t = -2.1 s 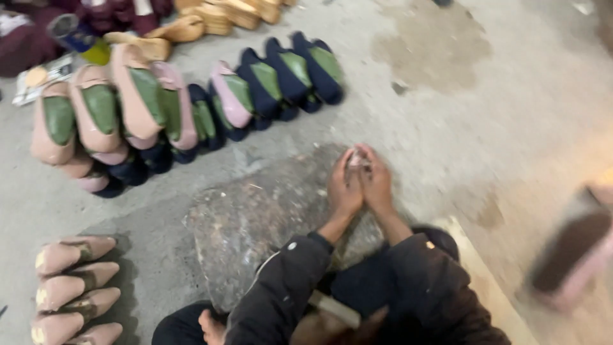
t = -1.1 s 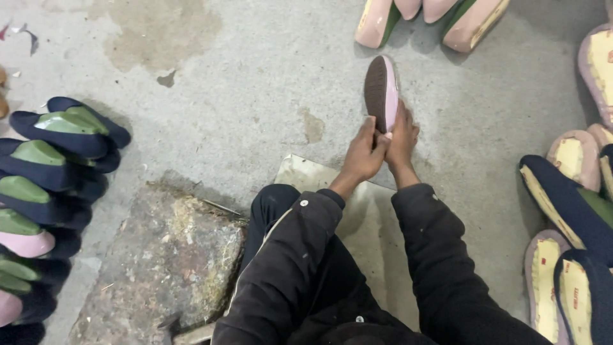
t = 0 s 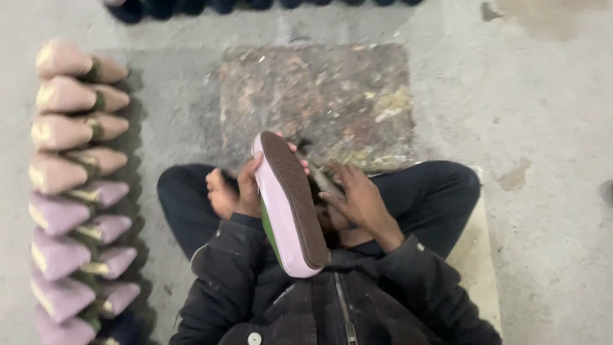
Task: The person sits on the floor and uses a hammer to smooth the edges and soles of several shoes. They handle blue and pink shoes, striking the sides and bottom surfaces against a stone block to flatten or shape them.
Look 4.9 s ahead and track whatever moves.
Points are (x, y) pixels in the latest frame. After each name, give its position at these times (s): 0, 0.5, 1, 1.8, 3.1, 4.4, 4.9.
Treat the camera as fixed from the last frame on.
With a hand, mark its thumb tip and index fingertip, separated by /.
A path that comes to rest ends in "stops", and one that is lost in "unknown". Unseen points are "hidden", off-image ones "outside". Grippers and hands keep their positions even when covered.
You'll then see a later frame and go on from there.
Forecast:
pink loafer with brown sole on green last: (289, 204) (294, 235) (305, 232) (305, 232) (290, 130) (292, 187) (288, 189)
wooden-handled hammer: (322, 178) (367, 210) (356, 275) (335, 247) (321, 172) (329, 212) (320, 184)
left hand: (263, 154)/(266, 140) (274, 177)/(290, 173) (291, 174)/(299, 181) (299, 177)/(299, 180) (298, 144)/(271, 82) (312, 218)/(305, 205) (305, 225)/(302, 204)
right hand: (323, 190)/(329, 162) (368, 239)/(366, 187) (338, 271)/(319, 247) (311, 231)/(308, 228) (285, 124)/(273, 116) (302, 186)/(308, 203) (286, 162)/(289, 165)

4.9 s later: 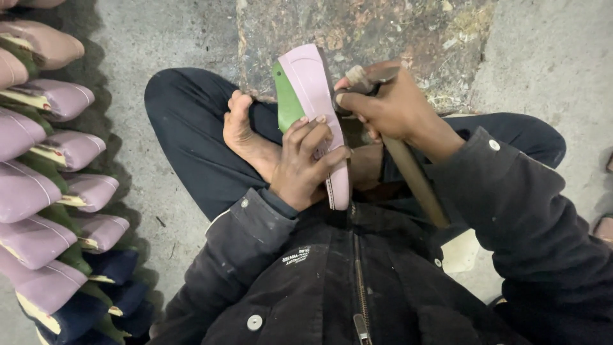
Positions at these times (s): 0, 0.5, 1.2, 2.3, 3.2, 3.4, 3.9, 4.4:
pink loafer with brown sole on green last: (312, 123) (310, 121) (326, 118) (371, 76) (418, 178) (412, 180) (411, 146) (415, 182)
wooden-handled hammer: (393, 134) (381, 111) (371, 32) (427, 108) (508, 174) (501, 163) (483, 191) (506, 188)
left hand: (338, 171)/(346, 149) (337, 165)/(347, 151) (339, 180)/(362, 139) (406, 80)/(401, 2) (441, 214)/(438, 171) (441, 219)/(431, 174) (440, 173)/(435, 109) (442, 200)/(442, 155)
right hand: (338, 95)/(338, 99) (327, 67)/(336, 71) (330, 54)/(328, 46) (443, 54)/outside (473, 190)/(467, 160) (460, 183)/(454, 157) (470, 161)/(488, 156) (454, 169)/(479, 166)

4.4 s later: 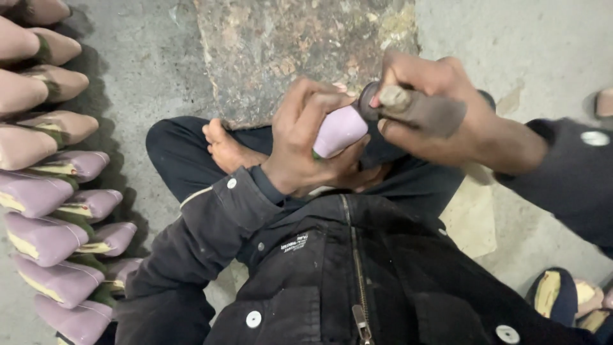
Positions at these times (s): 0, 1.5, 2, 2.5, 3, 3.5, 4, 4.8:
pink loafer with brown sole on green last: (339, 129) (310, 165) (307, 171) (309, 178) (314, 179) (319, 182) (316, 185) (303, 165)
wooden-handled hammer: (417, 117) (341, 116) stops
left hand: (366, 139)/(350, 101) (310, 136)/(294, 119) (304, 138)/(285, 116) (307, 143)/(287, 118) (306, 154)/(287, 117) (301, 138)/(293, 109) (298, 132)/(289, 111) (302, 157)/(269, 131)
right hand: (374, 116)/(391, 106) (311, 146)/(302, 136) (304, 153)/(298, 127) (305, 158)/(298, 126) (309, 153)/(304, 123) (311, 145)/(307, 136) (306, 153)/(300, 141) (311, 175)/(307, 140)

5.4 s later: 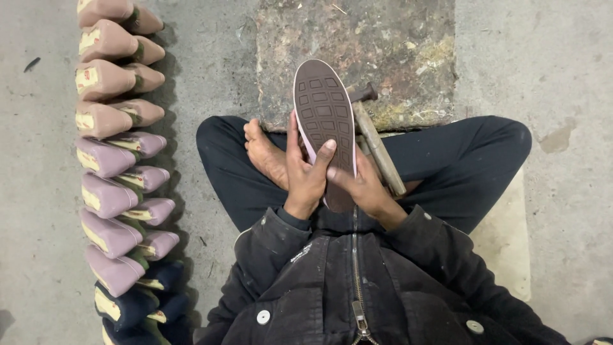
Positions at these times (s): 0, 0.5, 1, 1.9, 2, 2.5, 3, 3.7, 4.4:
pink loafer with brown sole on green last: (326, 133) (324, 132) (328, 150) outside outside outside outside stops
wooden-handled hammer: (374, 136) (374, 136) (374, 136) (374, 136) (374, 136) (374, 136) (374, 136) (374, 136) (382, 152)
pink loafer with brown sole on green last: hidden hidden (583, 191) (583, 191) (583, 191) (583, 191) (583, 191) (577, 188) (347, 139)
left hand: (334, 142)/(293, 109) (332, 142)/(288, 112) (329, 120)/(316, 107) outside outside outside (575, 96)/(586, 93) (599, 165)/(565, 168) (334, 77)/(353, 63)
right hand: (329, 166)/(329, 133) (324, 180)/(327, 135) (346, 186)/(335, 155) outside outside outside (578, 98)/outside (588, 165)/(583, 183) (372, 134)/(390, 106)

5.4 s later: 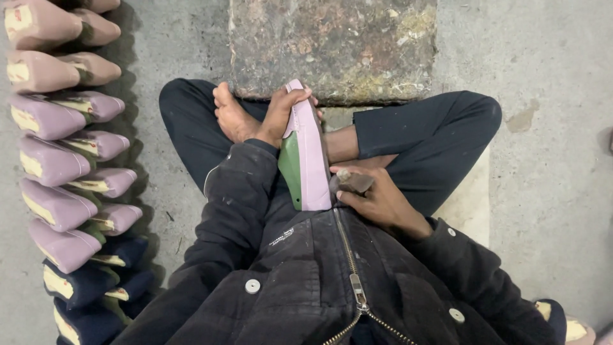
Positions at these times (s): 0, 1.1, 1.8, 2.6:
wooden-handled hammer: (362, 192) (352, 155) (347, 111) (379, 8)
pink loafer with brown sole on green last: (306, 150) (305, 145) (303, 140) outside
left hand: (314, 92)/(318, 100) (310, 88)/(313, 96) (303, 74)/(309, 81) (354, 40)/outside
right hand: (337, 191)/(328, 168) (320, 126)/(319, 121) (303, 73)/(302, 76) outside

